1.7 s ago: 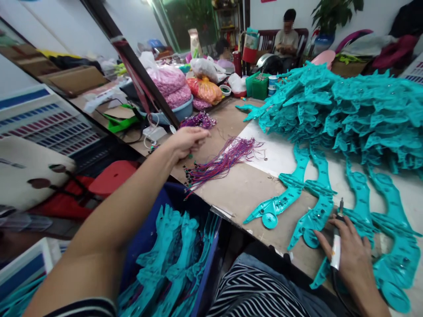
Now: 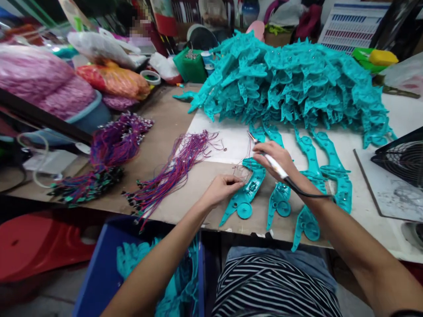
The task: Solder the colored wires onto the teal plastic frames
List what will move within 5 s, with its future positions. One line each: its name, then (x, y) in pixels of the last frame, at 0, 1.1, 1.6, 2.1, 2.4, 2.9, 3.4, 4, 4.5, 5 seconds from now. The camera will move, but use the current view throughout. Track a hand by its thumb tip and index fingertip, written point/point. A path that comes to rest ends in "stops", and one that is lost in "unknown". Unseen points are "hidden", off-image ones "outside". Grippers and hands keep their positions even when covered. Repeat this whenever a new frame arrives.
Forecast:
white-handled soldering iron: (274, 164) (306, 237) (300, 244) (299, 245) (299, 245) (299, 245) (378, 252) outside outside (404, 257)
left hand: (248, 184)/(246, 187) (246, 200)/(246, 202) (247, 201)/(248, 203) stops
right hand: (252, 157)/(249, 152) (277, 216)/(269, 209) (275, 224)/(267, 217) (274, 225)/(266, 219) (274, 224)/(267, 220) (274, 225)/(267, 220) (345, 219)/(337, 211) outside/(422, 208) outside (355, 218)/(347, 213)

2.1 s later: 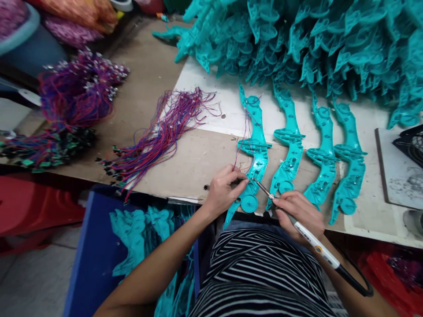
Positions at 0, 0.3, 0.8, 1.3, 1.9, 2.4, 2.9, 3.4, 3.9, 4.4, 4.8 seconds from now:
white-handled soldering iron: (307, 234) (307, 234) (306, 233) (402, 250) outside outside outside (318, 239) (308, 236) (316, 225) (297, 201)
red and blue wire lead: (241, 151) (240, 151) (241, 151) (240, 148) (248, 144) (246, 145) (244, 146) (243, 147) stops
right hand: (277, 208)/(270, 203) (277, 207)/(271, 203) (277, 208)/(270, 203) (364, 209)/(358, 200) outside outside (378, 210)/(370, 203) (286, 209)/(280, 204) (279, 207)/(273, 204) (285, 203)/(284, 188) (271, 180)/(267, 170)

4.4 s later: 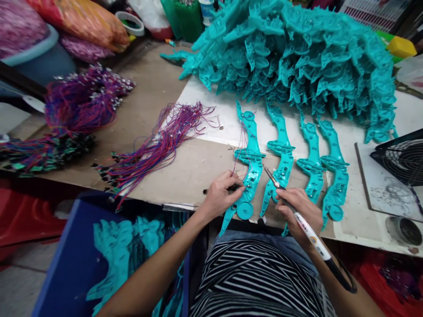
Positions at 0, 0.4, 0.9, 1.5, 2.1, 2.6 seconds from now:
white-handled soldering iron: (305, 225) (288, 204) (264, 197) (306, 220) (305, 227) (306, 229)
left hand: (243, 187)/(244, 189) (243, 187)/(244, 189) (241, 188)/(245, 186) (247, 178)/(247, 180) stops
right hand: (278, 207)/(276, 192) (265, 186)/(260, 176) (246, 181)/(238, 171) (276, 193)/(273, 186) (276, 201)/(268, 200) (278, 202)/(270, 201)

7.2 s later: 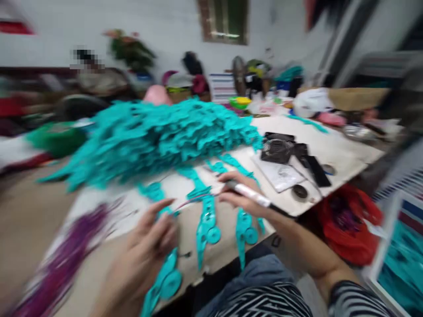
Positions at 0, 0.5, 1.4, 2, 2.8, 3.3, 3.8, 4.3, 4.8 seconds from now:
white-handled soldering iron: (249, 193) (202, 190) (239, 210) (241, 214) (243, 206) (216, 199) (217, 208) (239, 220) (240, 222)
red and blue wire lead: (192, 202) (180, 213) (199, 190) (205, 188) (205, 188) (201, 189) stops
left hand: (169, 219)/(176, 214) (187, 220)/(192, 227) (201, 210)/(201, 213) (205, 207)/(205, 209) (205, 207)/(205, 209) (205, 207)/(205, 209) (201, 214)/(204, 214) (200, 217)/(203, 219) (201, 217)/(204, 218)
right hand: (213, 200)/(212, 183) (188, 186)/(179, 189) (221, 204)/(216, 202) (222, 210)/(215, 210) (224, 201)/(218, 200) (205, 196)/(196, 194) (202, 207)/(194, 204) (219, 217)/(213, 219) (220, 218)/(215, 222)

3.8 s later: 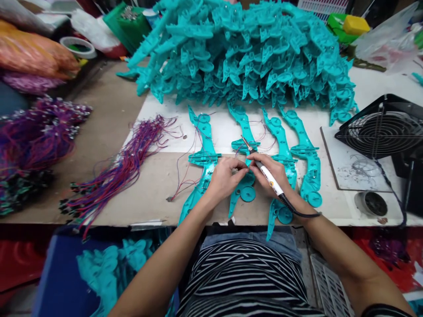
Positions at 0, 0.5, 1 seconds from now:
white-handled soldering iron: (268, 175) (295, 206) (293, 208)
right hand: (251, 165)/(244, 158) (268, 187)/(262, 186) (268, 189)/(261, 189)

